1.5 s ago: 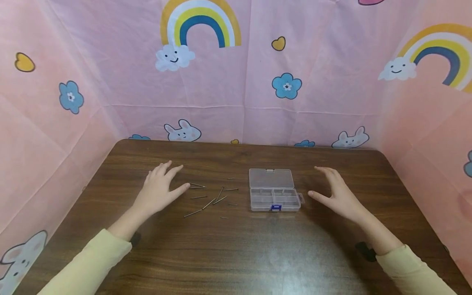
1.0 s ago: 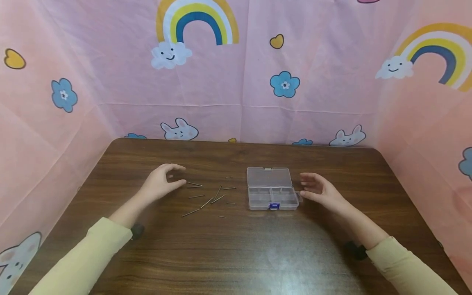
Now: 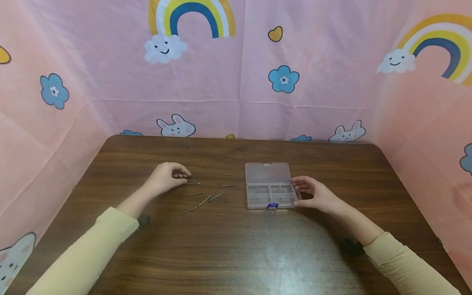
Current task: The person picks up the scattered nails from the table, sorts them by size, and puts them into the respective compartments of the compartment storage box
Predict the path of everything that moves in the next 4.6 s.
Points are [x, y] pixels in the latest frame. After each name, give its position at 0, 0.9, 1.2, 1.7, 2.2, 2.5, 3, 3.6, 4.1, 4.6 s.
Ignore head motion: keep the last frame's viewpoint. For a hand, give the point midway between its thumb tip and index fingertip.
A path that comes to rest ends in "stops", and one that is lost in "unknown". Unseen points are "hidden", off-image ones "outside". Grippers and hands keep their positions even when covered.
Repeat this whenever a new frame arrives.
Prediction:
silver metal nail: [193, 181] [193, 179] [193, 178] [203, 173] [222, 174] [235, 179] [249, 184] [258, 188] [259, 190] [259, 192]
left hand: [181, 178] [179, 180] [179, 179] [191, 176] [210, 176] [224, 179] [238, 185] [246, 189] stops

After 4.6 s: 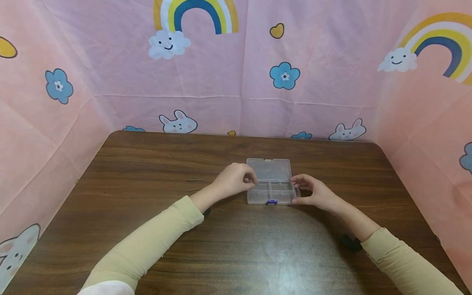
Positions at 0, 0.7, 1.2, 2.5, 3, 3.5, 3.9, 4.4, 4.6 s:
silver metal nail: [195, 180] hidden hidden [198, 180] [201, 179] [215, 178] [229, 177] [242, 178] [250, 179]
left hand: [248, 184] [226, 175] [208, 170] [186, 179] [187, 179] [202, 178] [215, 177] [229, 179] [237, 179]

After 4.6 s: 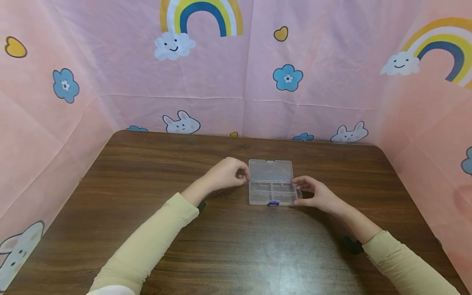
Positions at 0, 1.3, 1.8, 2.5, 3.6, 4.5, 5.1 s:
silver metal nail: [251, 180] [262, 186] stops
left hand: [239, 180] [252, 184] [232, 174] [208, 171] [188, 190] [189, 189] [191, 187]

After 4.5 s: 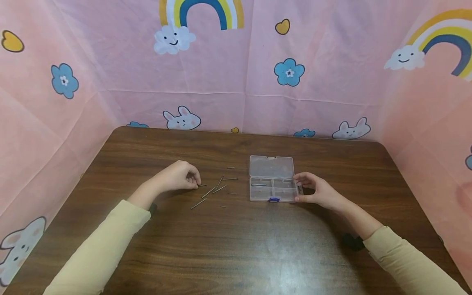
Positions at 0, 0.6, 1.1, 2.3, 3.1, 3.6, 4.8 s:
silver metal nail: [199, 185] [201, 184] [212, 179] [252, 176] [262, 183] stops
left hand: [190, 186] [191, 183] [203, 179] [242, 178] [252, 182] [252, 182] [224, 171]

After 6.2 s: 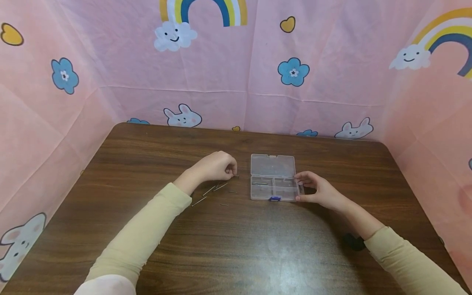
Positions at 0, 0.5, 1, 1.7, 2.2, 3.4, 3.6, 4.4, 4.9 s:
silver metal nail: [235, 176] [242, 172] [255, 174] [264, 180] [263, 184] stops
left hand: [224, 174] [231, 171] [244, 172] [255, 179] [256, 182] [234, 172] [229, 173] [216, 174] [217, 175]

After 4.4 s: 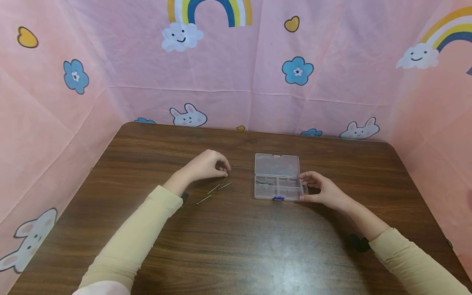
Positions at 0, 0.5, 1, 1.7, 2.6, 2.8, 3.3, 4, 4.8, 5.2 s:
silver metal nail: [223, 181] [223, 181] [224, 179] [230, 175] [252, 166] [260, 166] [275, 173] [273, 180] [268, 182] [268, 182]
left hand: [221, 173] [221, 174] [223, 175] [224, 173] [243, 164] [251, 165] [268, 172] [269, 180] [262, 176] [250, 172]

